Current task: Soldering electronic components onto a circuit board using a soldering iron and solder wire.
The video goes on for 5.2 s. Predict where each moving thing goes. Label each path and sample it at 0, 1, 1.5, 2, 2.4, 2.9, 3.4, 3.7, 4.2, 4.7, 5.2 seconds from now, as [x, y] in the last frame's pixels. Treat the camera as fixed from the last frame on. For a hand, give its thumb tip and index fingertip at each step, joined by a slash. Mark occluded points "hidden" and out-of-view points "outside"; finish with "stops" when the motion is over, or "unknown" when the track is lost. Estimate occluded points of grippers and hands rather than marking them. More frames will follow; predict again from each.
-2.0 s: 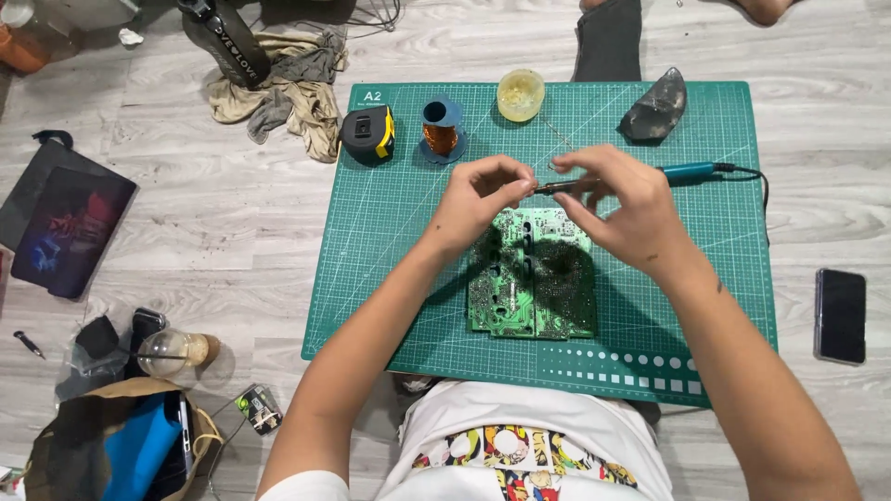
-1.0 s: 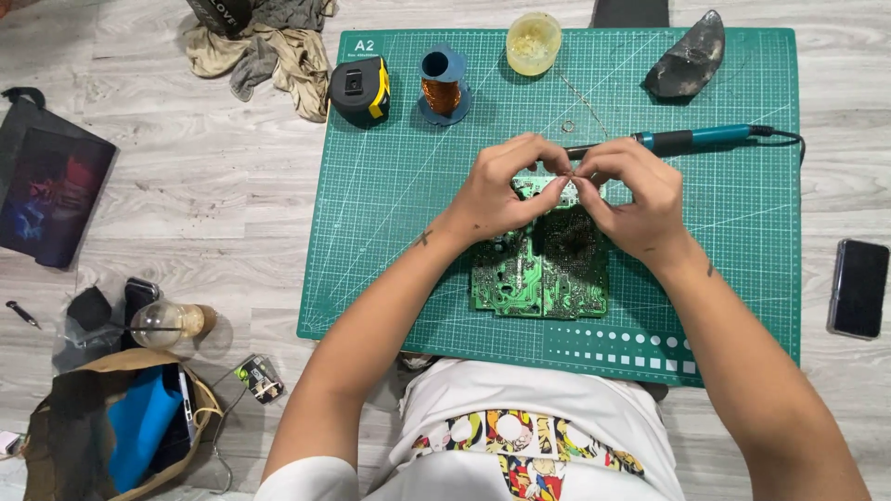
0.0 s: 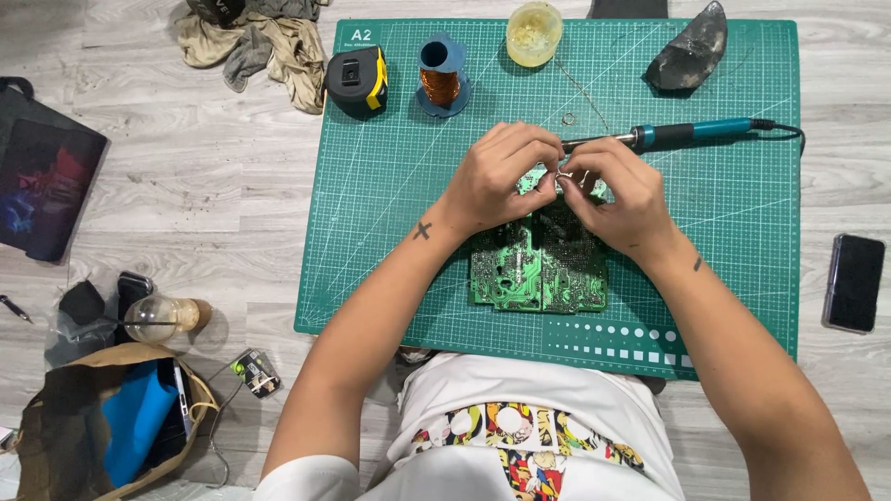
short thin piece of wire: [562, 173] [563, 170] [571, 165] [572, 156] [574, 163] stops
left hand: [555, 163]/[552, 168] [552, 165]/[565, 150] [556, 166]/[563, 147] [555, 157]/[563, 145] [560, 166]/[574, 161] [555, 161]/[564, 156] [559, 166]/[565, 165] [560, 167]/[563, 166] [555, 160]/[562, 158] stops
right hand: [565, 169]/[566, 168] [574, 165]/[572, 169] [584, 154]/[582, 160] [580, 155]/[584, 147] [581, 152]/[579, 150] [583, 152]/[584, 151] [580, 156]/[580, 158] [581, 158]/[582, 159] [586, 150]/[585, 149] [580, 155]/[582, 155] [578, 157]/[583, 158]

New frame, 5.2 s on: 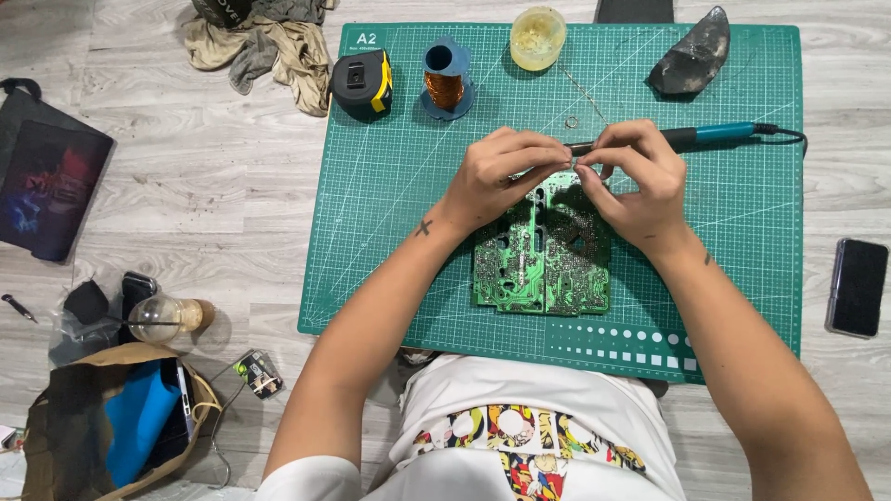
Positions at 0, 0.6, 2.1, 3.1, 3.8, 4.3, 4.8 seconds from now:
left hand: [559, 163]/[570, 158] [556, 164]/[560, 140] [556, 165]/[560, 162] [543, 150]/[552, 137] [548, 155]/[558, 150] [559, 169]/[570, 163] [557, 173]/[567, 167]
right hand: [580, 156]/[585, 158] [592, 149]/[590, 152] [593, 150]/[589, 153] [597, 139]/[600, 141] [587, 149]/[594, 146] [577, 160]/[578, 162] [578, 161]/[580, 168]

